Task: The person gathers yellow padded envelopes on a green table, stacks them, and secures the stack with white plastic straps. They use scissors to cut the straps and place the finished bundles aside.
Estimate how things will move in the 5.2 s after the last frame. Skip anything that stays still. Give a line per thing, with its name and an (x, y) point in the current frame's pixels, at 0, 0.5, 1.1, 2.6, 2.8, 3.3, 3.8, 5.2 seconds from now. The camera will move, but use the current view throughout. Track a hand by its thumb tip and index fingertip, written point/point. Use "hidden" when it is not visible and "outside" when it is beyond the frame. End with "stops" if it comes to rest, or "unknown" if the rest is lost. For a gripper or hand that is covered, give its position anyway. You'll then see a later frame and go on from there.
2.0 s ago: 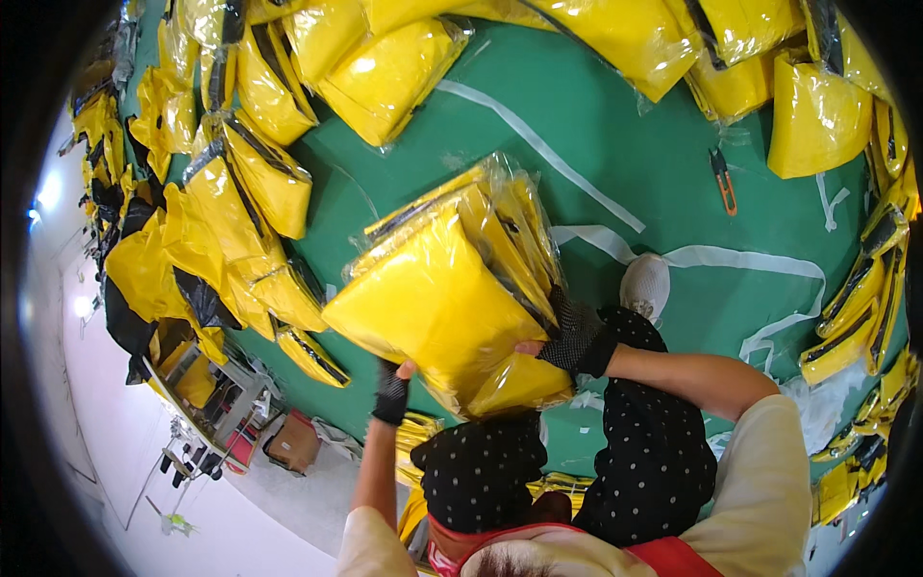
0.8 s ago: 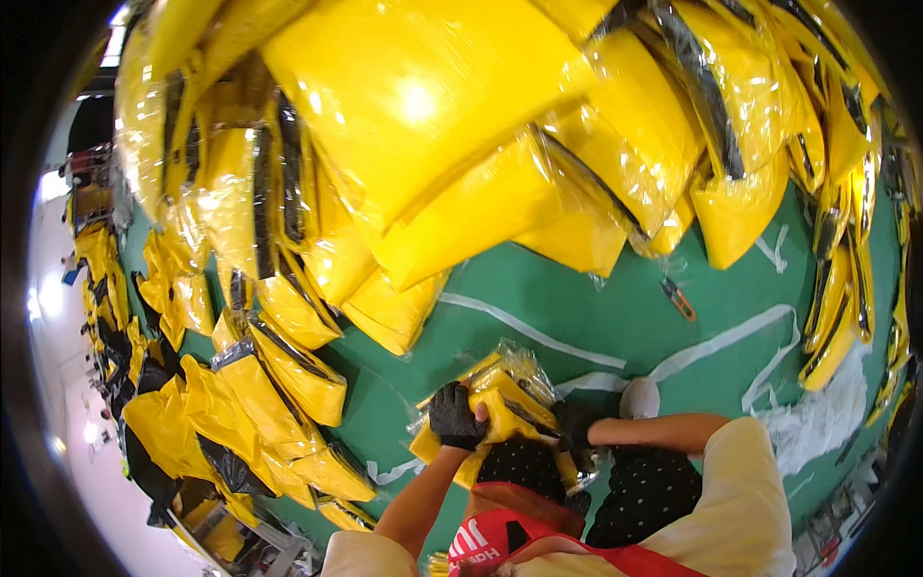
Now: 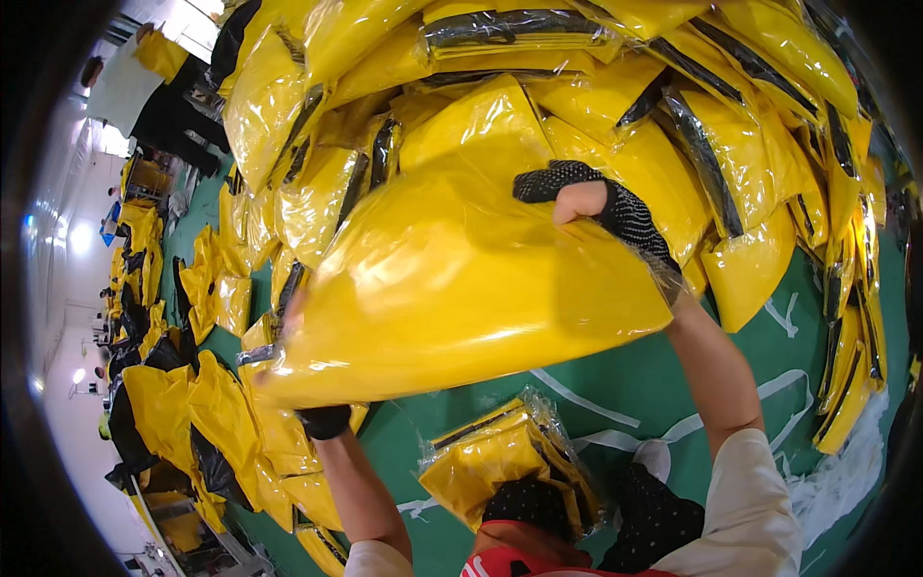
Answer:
stack of yellow plastic-wrapped packs: (502, 459) (502, 459) (502, 459) (514, 490) (507, 484) (514, 466) (528, 470) (502, 471)
yellow plastic-wrapped pack: (469, 281) (500, 229) (636, 387) (511, 512) (507, 497) (512, 470) (523, 468) (486, 468)
yellow plastic-wrapped pack: (594, 272) (594, 272) (594, 272) (594, 272) (594, 272) (594, 272) (594, 272) (572, 285)
left hand: (265, 376)/(300, 288) (398, 208)/(448, 203) (583, 406)/(598, 398) (491, 480)/(455, 446) (502, 470)/(467, 439) (512, 464)/(477, 442) (511, 460)/(476, 440) (527, 315)/(551, 303)
right hand: (552, 232)/(553, 206) (549, 150)/(571, 134) (702, 351)/(697, 340) (540, 568)/(524, 504) (526, 553)/(524, 500) (544, 503)/(542, 485) (594, 419)/(608, 388) (572, 237)/(582, 202)

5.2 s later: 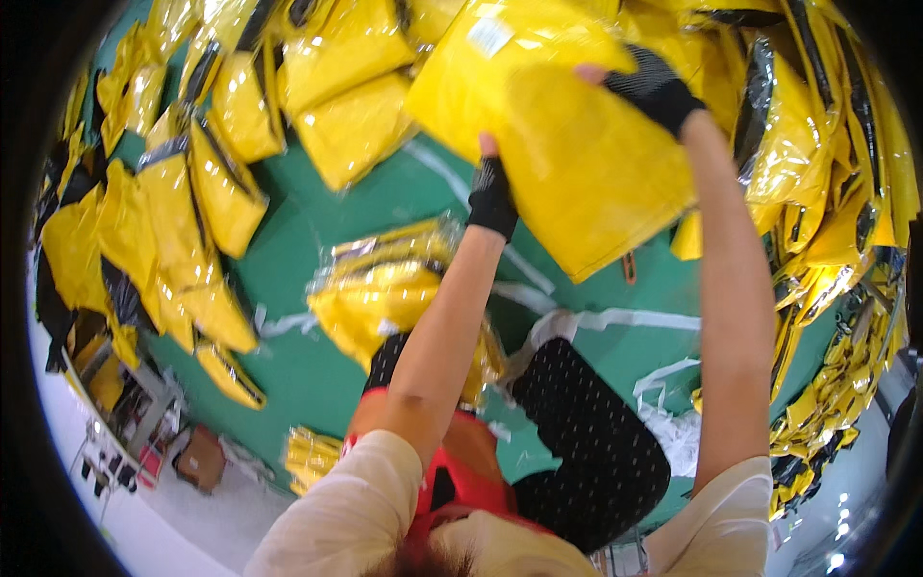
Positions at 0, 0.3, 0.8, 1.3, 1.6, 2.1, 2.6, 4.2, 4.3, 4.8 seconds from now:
stack of yellow plastic-wrapped packs: (392, 296) (392, 296) (392, 296) (407, 332) (406, 322) (419, 300) (411, 285) (406, 310) stops
yellow plastic-wrapped pack: (555, 130) (431, 295) (380, 365) (395, 364) (398, 344) (409, 314) (405, 302) (400, 329) stops
long white strap: (635, 317) (635, 317) (635, 317) (635, 317) (635, 317) (635, 317) (635, 317) (351, 321) (351, 322) (475, 359)
left hand: (479, 139)/(510, 133) (310, 373)/(337, 329) (339, 391)/(340, 378) (415, 325)/(376, 269) (414, 309)/(382, 259) (429, 303)/(399, 254) (426, 291)/(404, 250) (297, 315)/(307, 310) (288, 321)/(298, 318) (394, 394)/(394, 368)
right hand: (582, 78)/(604, 48) (575, 327)/(588, 253) (429, 391)/(460, 347) (419, 444)/(410, 395) (415, 419)/(407, 382) (429, 381)/(426, 359) (424, 325)/(471, 296) (566, 259)/(553, 256) (576, 260)/(562, 259) (409, 403)/(410, 358)

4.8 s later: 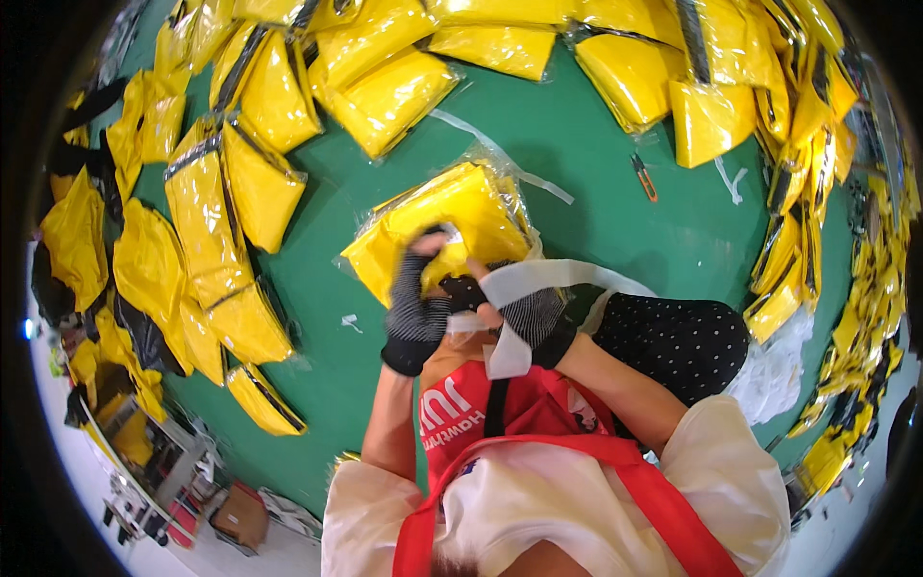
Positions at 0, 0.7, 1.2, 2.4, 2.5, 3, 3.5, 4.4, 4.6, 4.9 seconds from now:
stack of yellow plastic-wrapped packs: (444, 231) (444, 231) (444, 231) (444, 231) (444, 231) (444, 231) (487, 254) (480, 251) (467, 251) (482, 255)
yellow plastic-wrapped pack: (440, 242) (440, 242) (440, 242) (440, 242) (440, 242) (440, 242) (503, 253) (502, 257) hidden hidden
long white strap: (531, 277) (555, 192) (469, 240) (533, 253) (539, 277) (509, 283) (579, 281) (552, 239) (484, 236) (496, 238)
left hand: (462, 280)/(460, 248) (510, 158)/(511, 152) (470, 449)/(482, 449) (443, 334)/(465, 334) (466, 366)/(478, 354) (472, 381)/(479, 386) (541, 363)/(531, 360) (492, 332)/(474, 328) (450, 337)/(429, 328) (448, 364)/(428, 350)
right hand: (477, 313)/(470, 263) (526, 351)/(540, 354) (413, 55)/(416, 65) (606, 328)/(604, 359) (643, 268)/(628, 308) (377, 167)/(388, 155) (406, 173)/(424, 167) (401, 163)/(419, 159) (428, 132)/(447, 143) (546, 155)/(555, 164)

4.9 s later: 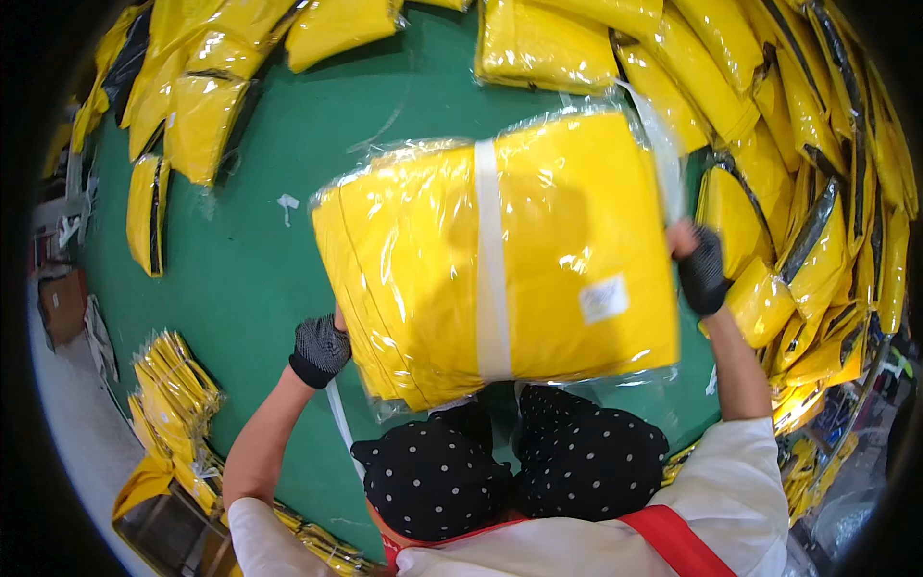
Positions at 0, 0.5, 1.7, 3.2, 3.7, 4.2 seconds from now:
stack of yellow plastic-wrapped packs: (498, 260) (485, 282) (488, 225) stops
long white strap: (492, 260) (478, 282) (489, 228) (500, 182) (508, 242) (452, 282)
left hand: (354, 336)/(346, 305) (368, 375)/(364, 344) (436, 246)/(442, 265) (401, 186)/(407, 221) (346, 379)/(341, 380) (418, 243)/(402, 247)
right hand: (673, 224)/(664, 240) (611, 301)/(626, 318) (489, 209)/(472, 216) (498, 184)/(502, 197) (485, 223)/(488, 242) (464, 278)/(467, 283)

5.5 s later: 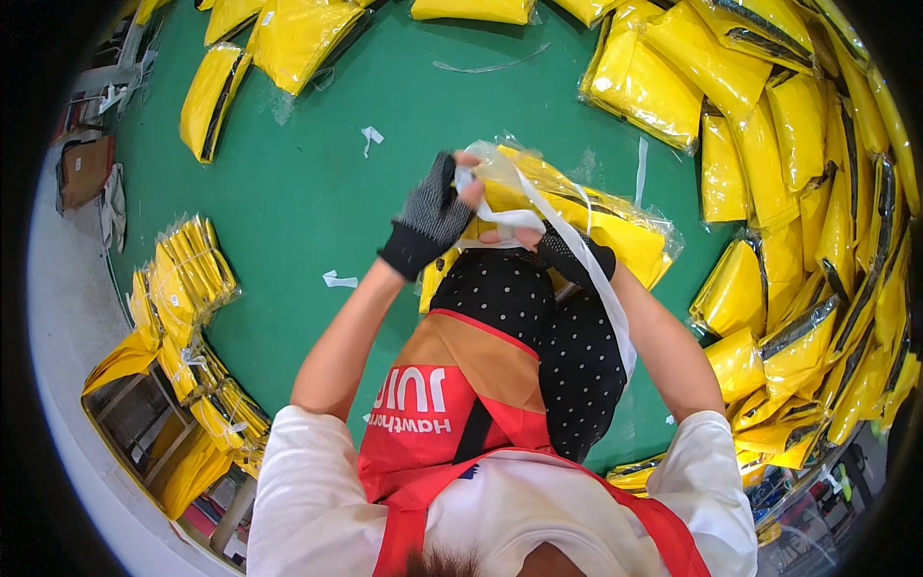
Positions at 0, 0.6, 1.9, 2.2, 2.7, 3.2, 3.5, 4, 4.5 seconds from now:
long white strap: (512, 216) (526, 262) (531, 228) (543, 225) (421, 189) (454, 237) (450, 237) (471, 268) (472, 281)
left hand: (476, 186)/(469, 164) (511, 266)/(505, 260) (492, 251)/(486, 249) (488, 246)/(475, 242) (495, 238)/(486, 217) (473, 198)/(475, 224) (455, 193)/(464, 214) (417, 336)/(429, 326) (480, 245)/(481, 235)
right hand: (520, 226)/(496, 200) (528, 250)/(519, 254) (509, 201)/(515, 227) (527, 198)/(525, 214) (415, 191)/(419, 187) (482, 251)/(480, 244) (447, 212)/(456, 216) (486, 232)/(491, 239) (495, 249)/(493, 246)

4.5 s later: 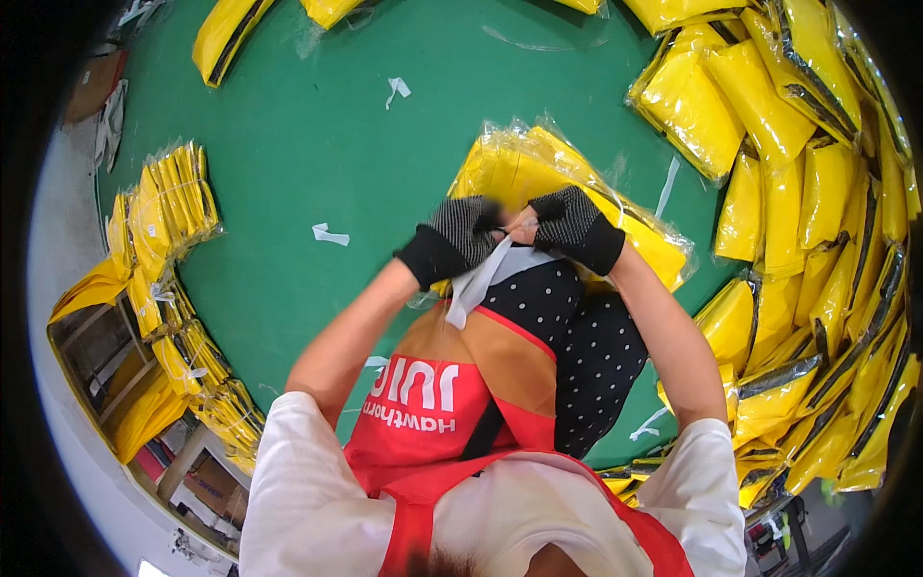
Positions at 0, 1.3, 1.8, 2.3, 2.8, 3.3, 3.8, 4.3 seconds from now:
stack of yellow plastic-wrapped packs: (565, 199) (565, 199) (565, 199) (565, 199) (571, 240) (570, 260) (555, 267) (555, 267)
long white strap: (487, 267) (497, 250) (479, 232) (481, 231) (592, 280) (592, 280) (592, 280) (497, 248)
orange and black snips: hidden hidden hidden hidden (646, 359) (646, 359) (650, 343) (593, 332)
left hand: (500, 229)/(502, 218) (478, 213)/(470, 185) (406, 215)/(407, 208) (438, 169)/(448, 205) (444, 242)/(452, 199) (501, 255)/(511, 216) (424, 313)/(402, 297) (428, 298)/(429, 294)
right hand: (519, 238)/(515, 233) (529, 235)/(529, 226) (542, 245)/(545, 241) (502, 231)/(512, 235) (613, 328)/(650, 305) (620, 336)/(621, 342) (643, 345)/(654, 348) (595, 342)/(592, 319)

